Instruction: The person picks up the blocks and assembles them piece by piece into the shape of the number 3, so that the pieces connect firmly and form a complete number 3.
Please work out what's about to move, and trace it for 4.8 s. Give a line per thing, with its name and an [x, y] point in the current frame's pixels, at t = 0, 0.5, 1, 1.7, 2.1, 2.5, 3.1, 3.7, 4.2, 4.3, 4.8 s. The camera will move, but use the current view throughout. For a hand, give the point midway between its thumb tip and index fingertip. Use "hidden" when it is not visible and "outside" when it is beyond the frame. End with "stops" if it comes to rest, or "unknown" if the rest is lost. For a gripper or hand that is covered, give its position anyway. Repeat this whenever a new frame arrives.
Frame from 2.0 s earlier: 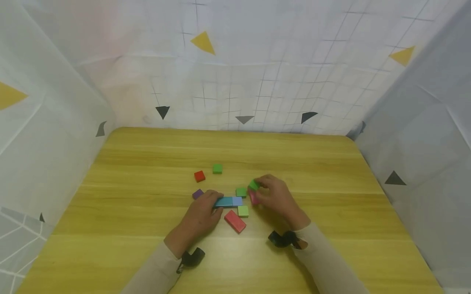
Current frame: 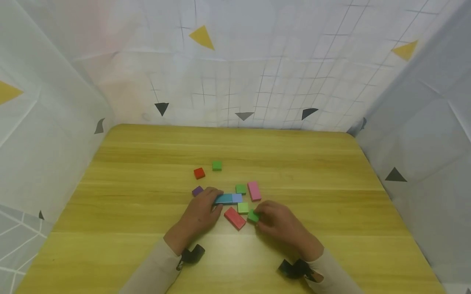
green square block: [253, 216] [251, 222] [247, 224] [243, 223] stops
left hand: [228, 199] [228, 199] [228, 199] [227, 197] [227, 198] [227, 198] [226, 199] [226, 199] [225, 197] [225, 197] [234, 212]
right hand: [261, 220] [258, 225] [254, 226] [250, 227] stops

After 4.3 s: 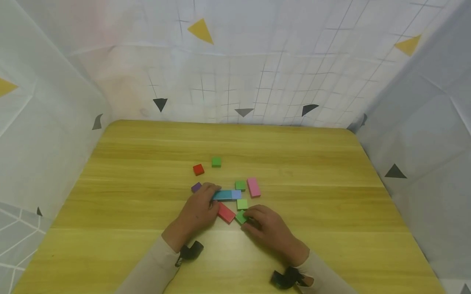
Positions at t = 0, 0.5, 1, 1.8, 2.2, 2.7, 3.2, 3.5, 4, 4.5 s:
red rectangular block: [226, 213] [227, 214] [228, 217] [224, 223] [225, 224] stops
left hand: [225, 194] [233, 210] [234, 217] [231, 225] [233, 227] stops

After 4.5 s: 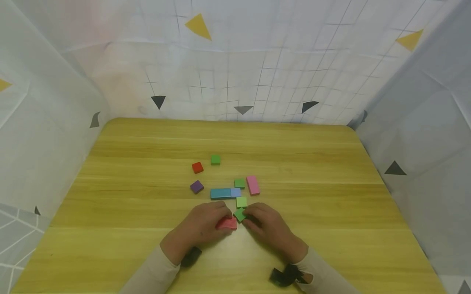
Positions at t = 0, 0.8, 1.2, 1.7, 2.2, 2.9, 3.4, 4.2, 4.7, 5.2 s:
purple square block: [197, 187] [197, 187] [197, 187] [197, 187] [197, 187] [197, 187] [198, 188] [200, 191] [200, 193] [198, 197]
left hand: [236, 225] [236, 225] [236, 225] [236, 225] [234, 218] [218, 200] [209, 190] [207, 191] [207, 192] [206, 196]

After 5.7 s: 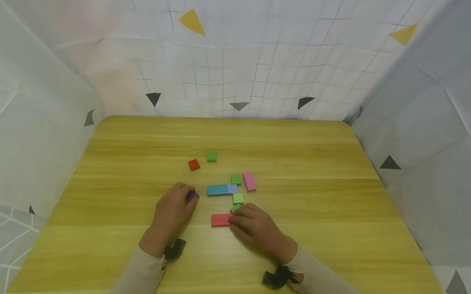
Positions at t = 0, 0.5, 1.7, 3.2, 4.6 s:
purple square block: [193, 196] [194, 201] [200, 213] [204, 221] [205, 222]
left hand: [200, 195] [203, 204] [207, 213] stops

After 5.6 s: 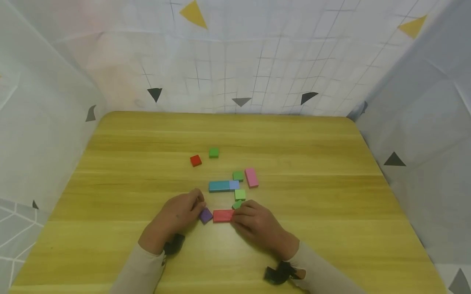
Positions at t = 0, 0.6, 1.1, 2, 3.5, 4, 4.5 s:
left hand: [208, 206] [208, 200] [211, 186] [216, 187] stops
right hand: [237, 223] [237, 223] [237, 225] [241, 213] [251, 181] [250, 180] [248, 170]

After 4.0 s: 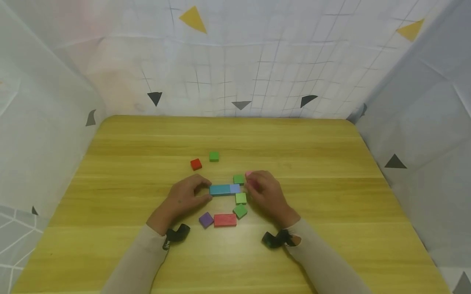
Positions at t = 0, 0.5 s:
right hand: [251, 183] [249, 173]

